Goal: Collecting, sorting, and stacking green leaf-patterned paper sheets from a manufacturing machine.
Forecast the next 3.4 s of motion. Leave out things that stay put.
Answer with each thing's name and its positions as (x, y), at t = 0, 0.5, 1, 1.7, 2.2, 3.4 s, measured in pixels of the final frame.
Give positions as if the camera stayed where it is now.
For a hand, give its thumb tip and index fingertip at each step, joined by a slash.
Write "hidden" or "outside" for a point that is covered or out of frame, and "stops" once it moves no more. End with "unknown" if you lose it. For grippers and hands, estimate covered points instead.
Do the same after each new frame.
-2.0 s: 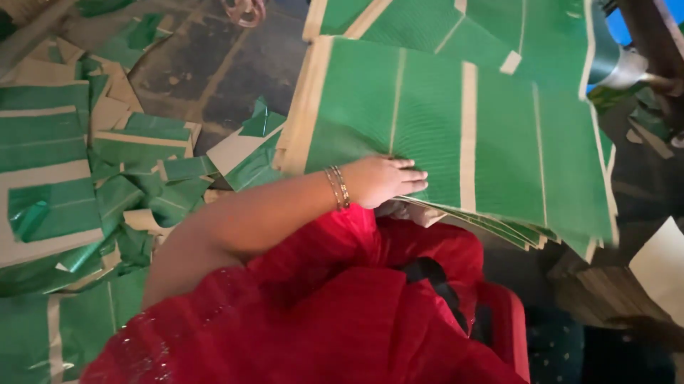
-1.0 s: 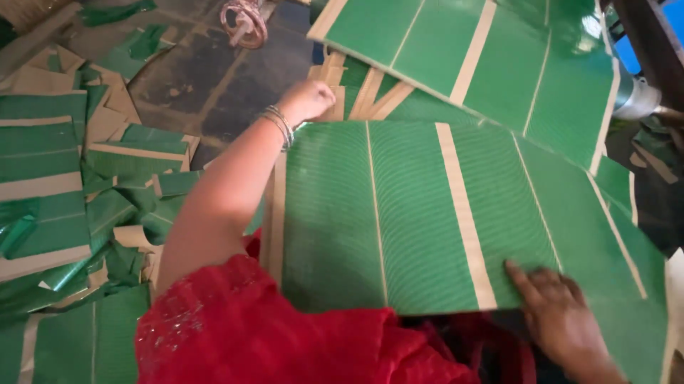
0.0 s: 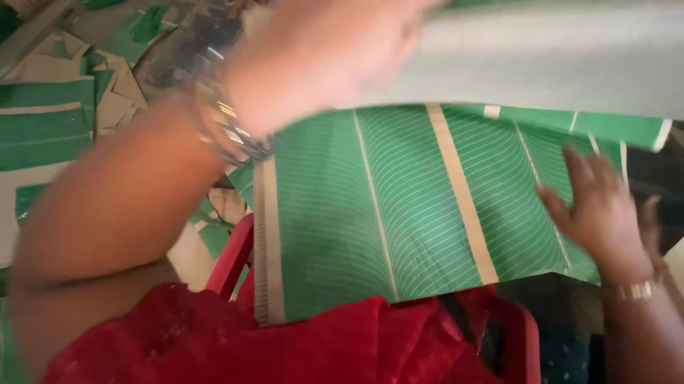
stack of green leaf-patterned sheets: (433, 208) (433, 208) (433, 208) (433, 208) (433, 208) (331, 247)
green leaf-patterned sheet: (534, 59) (492, 64) (467, 67) (469, 110) (484, 127) (470, 206)
right hand: (543, 187)/(565, 151) (434, 146)/(446, 111) (451, 214)/(466, 165) (508, 202)/(525, 168) (594, 210)/(596, 205) (508, 255)/(492, 197)

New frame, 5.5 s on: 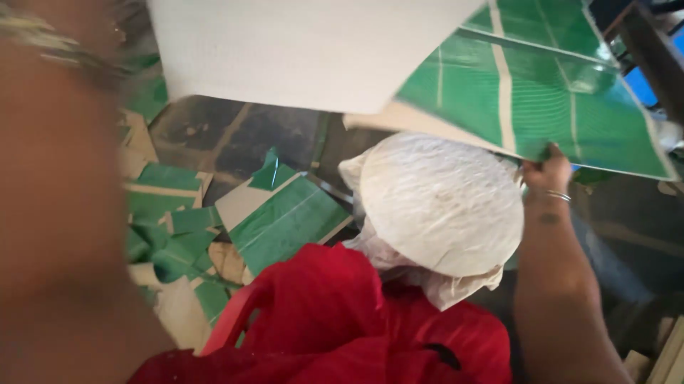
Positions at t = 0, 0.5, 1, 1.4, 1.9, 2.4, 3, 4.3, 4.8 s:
stack of green leaf-patterned sheets: (513, 105) (503, 162) (471, 204) (461, 223) (456, 227) (447, 249) (442, 215) (465, 212) (465, 212)
green sheet with white backing: hidden hidden (321, 68) (456, 200) hidden hidden hidden hidden hidden
curled glossy green sheet: hidden hidden hidden hidden hidden (573, 64) (573, 64) (502, 144) (534, 102)
right hand: (555, 141)/(549, 138) (555, 215)/(550, 207) (506, 249)/(499, 243) (492, 254)/(489, 252) (530, 287)/(514, 278) (602, 298)/(602, 282) (582, 306)/(583, 306) outside/(673, 186) unknown

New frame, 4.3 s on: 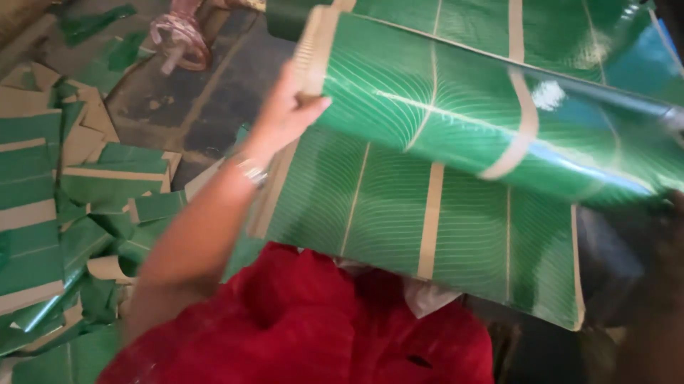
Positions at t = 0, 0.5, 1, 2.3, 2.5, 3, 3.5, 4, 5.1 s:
stack of green leaf-patterned sheets: (427, 219) (427, 219) (427, 219) (447, 231) (440, 210) (428, 242) (436, 273) (440, 212) (450, 219)
curled glossy green sheet: (497, 123) (534, 71) (525, 109) hidden hidden hidden hidden hidden hidden
left hand: (327, 103)/(312, 64) outside (341, 73)/(328, 71) (364, 199)/(356, 165) (291, 202)/(270, 182) (270, 207)/(249, 197) (309, 160)/(296, 132) (274, 195)/(268, 182) (243, 217)/(267, 199)

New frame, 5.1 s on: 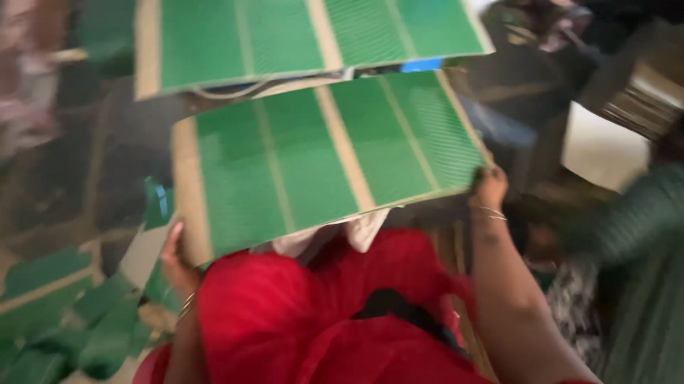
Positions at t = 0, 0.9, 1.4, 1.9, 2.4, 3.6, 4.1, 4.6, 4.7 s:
stack of green leaf-patterned sheets: (337, 158) (329, 160) (335, 179) (334, 150) (338, 149) (347, 156) (347, 156) (364, 184) (363, 189)
green leaf-patterned sheet: hidden hidden hidden hidden (359, 9) (353, 31) (355, 58) (365, 172) (375, 179)
left hand: (161, 253)/(179, 227) (190, 246)/(181, 228) (176, 245)/(171, 234) (180, 248)/(165, 235) (190, 237)/(185, 234) unknown
right hand: (483, 166)/(486, 161) (488, 169)/(489, 165) (479, 163)/(482, 154) (486, 159)/(485, 155) (490, 154)/(483, 152) (398, 51)/(374, 62) (394, 63)/(392, 60) (404, 175)/(394, 182) (394, 184)/(387, 196)

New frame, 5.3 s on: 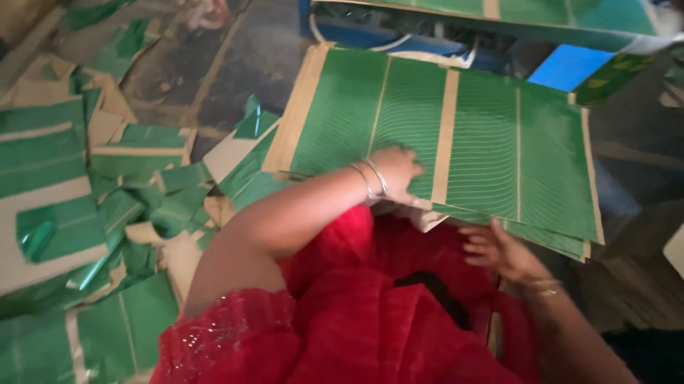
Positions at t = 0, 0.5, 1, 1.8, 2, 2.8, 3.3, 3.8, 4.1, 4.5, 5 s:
stack of green leaf-patterned sheets: (440, 155) (441, 174) (437, 135) (454, 139) (444, 132) (441, 134) (432, 178) (419, 126) (421, 158) (421, 125) (428, 156)
left hand: (414, 199)/(416, 169) (280, 138)/(273, 132) (288, 155)/(277, 141) (298, 161)/(283, 143) (287, 155)/(273, 138) (288, 157)/(280, 138) (260, 150)/(243, 134) (256, 154)/(243, 142) (256, 156)/(256, 146) (259, 153)/(248, 138) (266, 150)/(263, 143)
right hand: (496, 220)/(467, 231) (630, 231)/(598, 221) (589, 205)/(591, 202) (625, 208)/(611, 196) (603, 207)/(595, 201) (595, 210)/(591, 205) (610, 204)/(591, 193) (592, 198)/(594, 194) (580, 192)/(570, 192) (580, 198)/(577, 190) (589, 195)/(578, 194)

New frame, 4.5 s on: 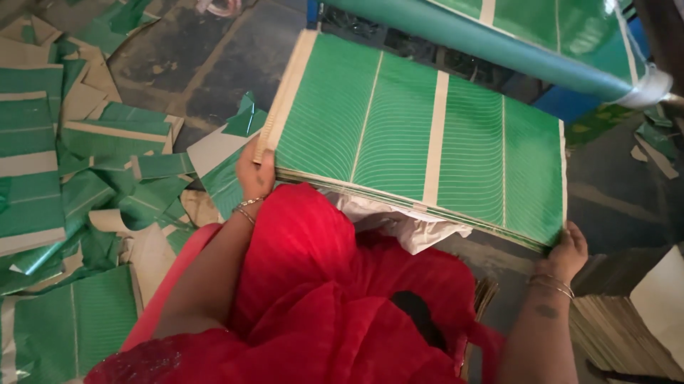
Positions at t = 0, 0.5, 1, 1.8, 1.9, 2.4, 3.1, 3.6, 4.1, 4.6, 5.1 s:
stack of green leaf-patterned sheets: (425, 141) (428, 171) (433, 143) (428, 139) (427, 146) (431, 141) (428, 164) (430, 150) (430, 140) (428, 182) (432, 138)
left hand: (264, 147)/(255, 131) (272, 145)/(268, 138) (272, 145)/(273, 131) (266, 147)/(269, 129) (266, 148)/(271, 131) (258, 147)/(250, 126) (275, 147)/(267, 132) (263, 148)/(267, 125) (263, 147)/(252, 123) (266, 147)/(263, 125) (272, 144)/(269, 128)
right hand: (568, 229)/(565, 221) (576, 228)/(565, 225) (577, 231)/(577, 221) (576, 230)/(573, 220) (576, 230)/(577, 222) (571, 229)/(570, 226) (585, 229)/(576, 227) (578, 233)/(580, 228) (584, 230)/(580, 224) stops

